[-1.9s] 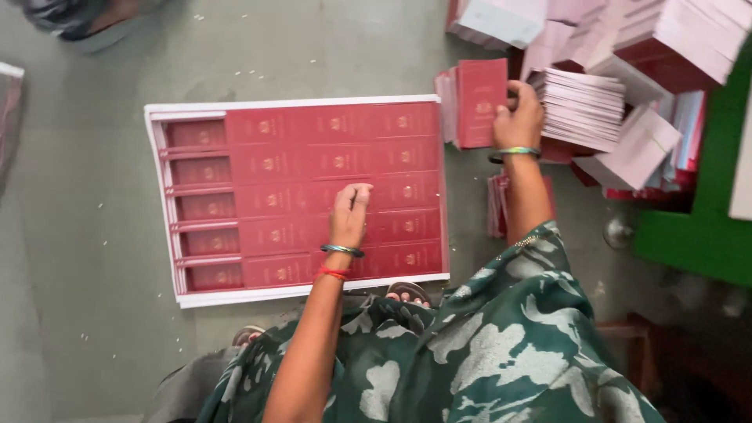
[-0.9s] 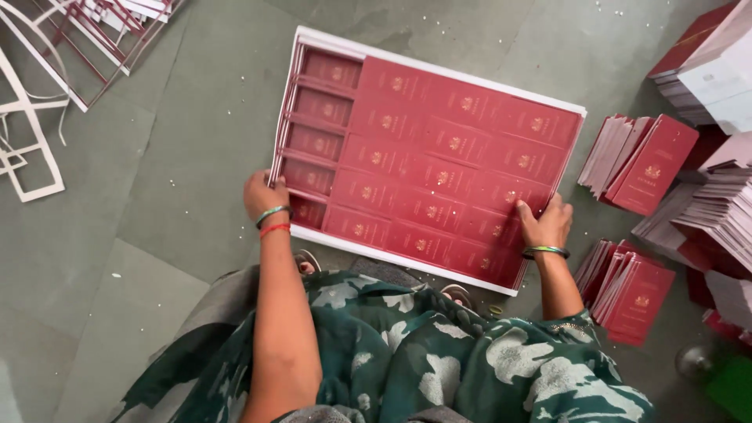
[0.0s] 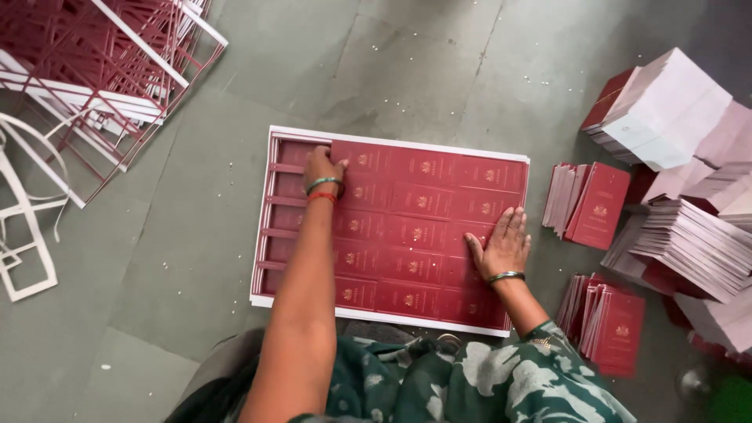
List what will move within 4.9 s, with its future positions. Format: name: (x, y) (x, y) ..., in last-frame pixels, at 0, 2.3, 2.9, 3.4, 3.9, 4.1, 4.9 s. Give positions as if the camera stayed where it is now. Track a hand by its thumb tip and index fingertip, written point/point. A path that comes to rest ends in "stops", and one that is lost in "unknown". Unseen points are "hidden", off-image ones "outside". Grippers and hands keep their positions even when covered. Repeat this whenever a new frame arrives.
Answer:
stack of red die-cut card sheets: (391, 231) (372, 227) stops
left hand: (347, 161)/(328, 151) (220, 362)/(235, 360) (327, 179)/(326, 181) (348, 171)/(344, 173) (343, 158)/(343, 165) (336, 150)/(345, 164) (345, 149)/(354, 171)
right hand: (466, 235)/(512, 209) (423, 141)/(424, 123) (363, 162)/(365, 135) (343, 162)/(342, 144) (350, 174)/(362, 149) stops

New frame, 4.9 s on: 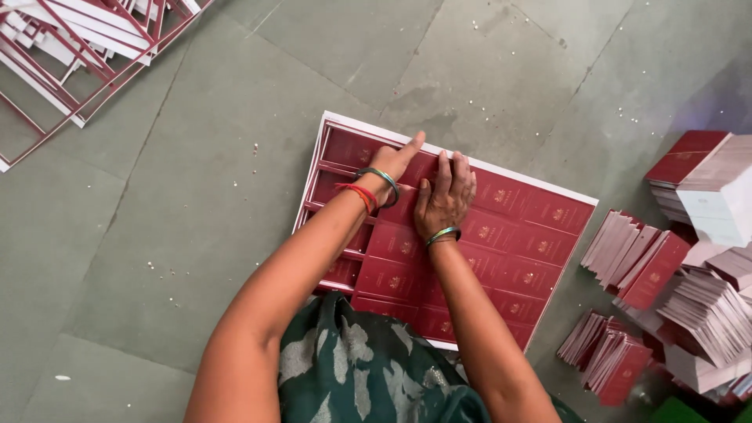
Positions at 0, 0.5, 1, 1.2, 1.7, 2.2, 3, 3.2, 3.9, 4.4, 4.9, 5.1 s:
thick bundle of red cards: hidden hidden hidden hidden (420, 168) (440, 184) (427, 174) (430, 177) (546, 204) (490, 187) (497, 188) (503, 190)
left hand: (421, 137)/(416, 160) (403, 135)/(407, 157) (397, 131)/(401, 147) (398, 129)/(408, 149) (396, 125)/(404, 146) (397, 129)/(397, 156) (393, 125)/(399, 155) (400, 128)/(396, 158) (408, 157)/(393, 154) (401, 157)/(386, 150) stops
right hand: (425, 179)/(445, 153) (408, 186)/(445, 156) (407, 189)/(423, 158) (400, 181)/(406, 145) (399, 169)/(409, 149) (433, 162)/(434, 169) (393, 168)/(410, 163) (396, 160)/(411, 162) (608, 182)/(572, 192) (456, 162)/(459, 156) (457, 162)/(463, 160) (460, 163)/(468, 162)

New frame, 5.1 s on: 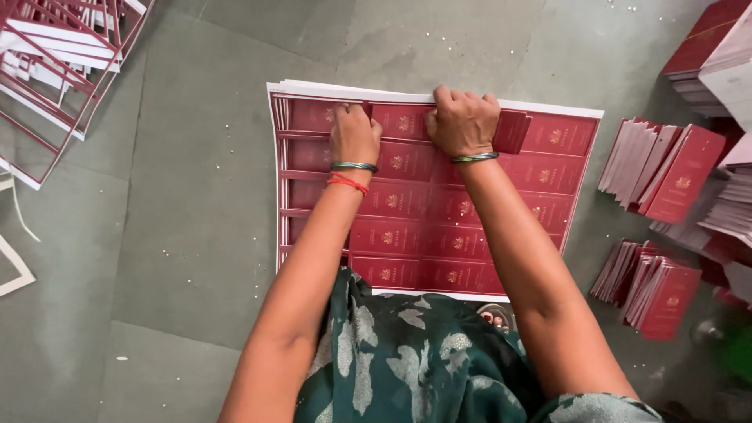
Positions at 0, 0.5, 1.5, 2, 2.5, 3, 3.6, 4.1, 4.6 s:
stack of red die-cut card sheets: (425, 196) (424, 180) stops
thick bundle of red cards: (488, 129) (469, 132) (408, 166) (404, 164) (467, 161) (417, 195) (404, 206) (401, 208) (410, 197)
left hand: (372, 121)/(358, 115) (368, 117)/(360, 115) (363, 131)/(360, 155) (364, 130)/(366, 156) (369, 129)/(377, 156) (369, 152)/(360, 157) (371, 160)/(365, 182) (366, 162)/(366, 188) (363, 161)/(369, 187)
right hand: (437, 110)/(443, 106) (436, 116)/(433, 101) (386, 148)/(386, 133) (360, 150)/(377, 149) (503, 123)/(481, 141) (384, 171)/(389, 170) (377, 182)/(375, 168) (368, 189)/(371, 178) (402, 174)/(405, 179)

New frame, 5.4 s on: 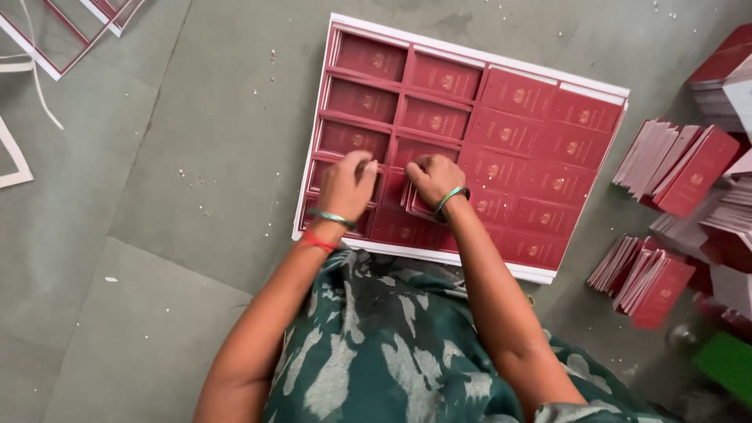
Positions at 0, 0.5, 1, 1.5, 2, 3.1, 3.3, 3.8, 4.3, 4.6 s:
thick bundle of red cards: (435, 197) (431, 194) (428, 195) (432, 194) (490, 192) (433, 229) (431, 228) (436, 232) stops
left hand: (378, 159)/(370, 152) (383, 169)/(383, 180) (388, 161)/(386, 184) (388, 163)/(390, 189) (387, 163)/(389, 189) (395, 204)/(390, 217) (385, 200)/(383, 224) (383, 201)/(383, 225) (392, 203)/(382, 230) (388, 204)/(390, 227)
right hand: (411, 164)/(416, 170) (410, 166)/(413, 167) (412, 170)/(410, 161) (391, 174)/(405, 175) (521, 165)/(500, 170) (415, 197)/(411, 199) (416, 205)/(413, 198) (404, 221)/(413, 211) (394, 224)/(412, 215) (404, 228)/(417, 218)

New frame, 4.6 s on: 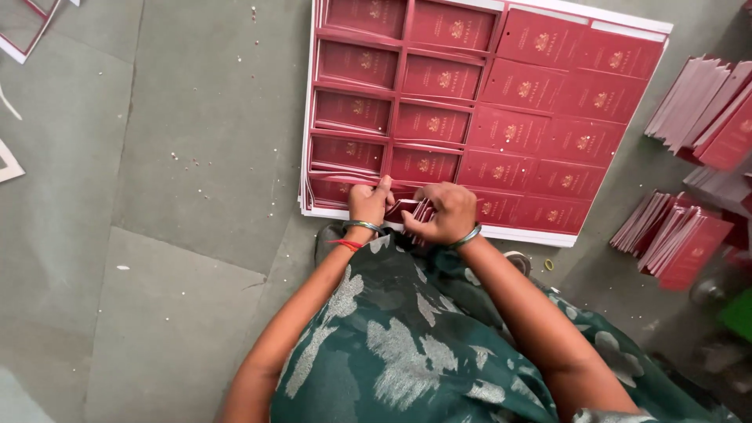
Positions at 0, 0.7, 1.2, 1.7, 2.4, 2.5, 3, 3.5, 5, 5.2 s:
stack of red die-cut card sheets: (472, 110) (472, 110) (472, 110) (472, 110) (472, 110) (472, 110) (472, 110) (472, 110) (467, 121) (470, 126)
thick bundle of red cards: (439, 219) (434, 209) (489, 184) (514, 160) (474, 137) (480, 135) (479, 117) (499, 136) (751, 277) (751, 277)
left hand: (387, 176)/(391, 201) (382, 178)/(384, 202) (380, 177)/(385, 199) (382, 202)/(379, 179) (499, 141)/(497, 111) (498, 138)/(496, 112) (494, 123)/(483, 106) (518, 130)/(510, 102) (353, 163)/(311, 120) (333, 155)/(304, 120)
right hand: (404, 210)/(419, 198) (380, 213)/(406, 201) (525, 137)/(507, 150) (574, 140)/(552, 145) (524, 125)/(498, 120) (534, 128)/(505, 116) (508, 152)/(547, 99) (545, 173)/(547, 139) (591, 173)/(604, 179) (592, 173)/(605, 183)

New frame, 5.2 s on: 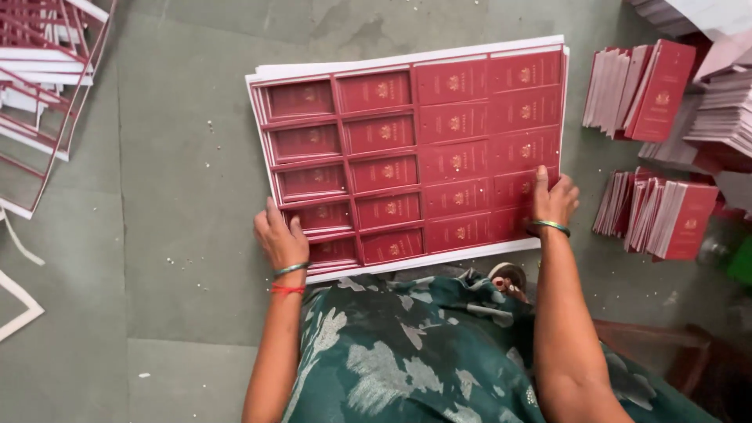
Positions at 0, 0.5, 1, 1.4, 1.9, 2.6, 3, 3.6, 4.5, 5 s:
stack of red die-cut card sheets: (416, 162) (413, 161) (411, 162) (409, 161) (402, 172) (396, 173) (400, 170) (391, 176) (397, 165) (397, 165)
thin bundle of red cards: hidden hidden hidden hidden hidden (439, 131) (443, 134) (530, 108) (438, 162) (467, 159)
left hand: (299, 221)/(265, 200) (281, 214)/(263, 189) (278, 214)/(258, 188) (285, 217)/(249, 189) (403, 135)/(395, 130) (402, 107)/(399, 131) (395, 108)/(395, 137) (389, 108)/(408, 131) (402, 162)/(402, 158) (408, 150)/(401, 165)
right hand: (540, 172)/(560, 177) (528, 175)/(559, 179) (535, 169)/(555, 183) (533, 164)/(556, 171) (500, 154)/(536, 128) (434, 149)/(463, 110) (434, 139)/(439, 123) (524, 115)/(529, 103) (444, 163)/(430, 148) (474, 151)/(467, 144)

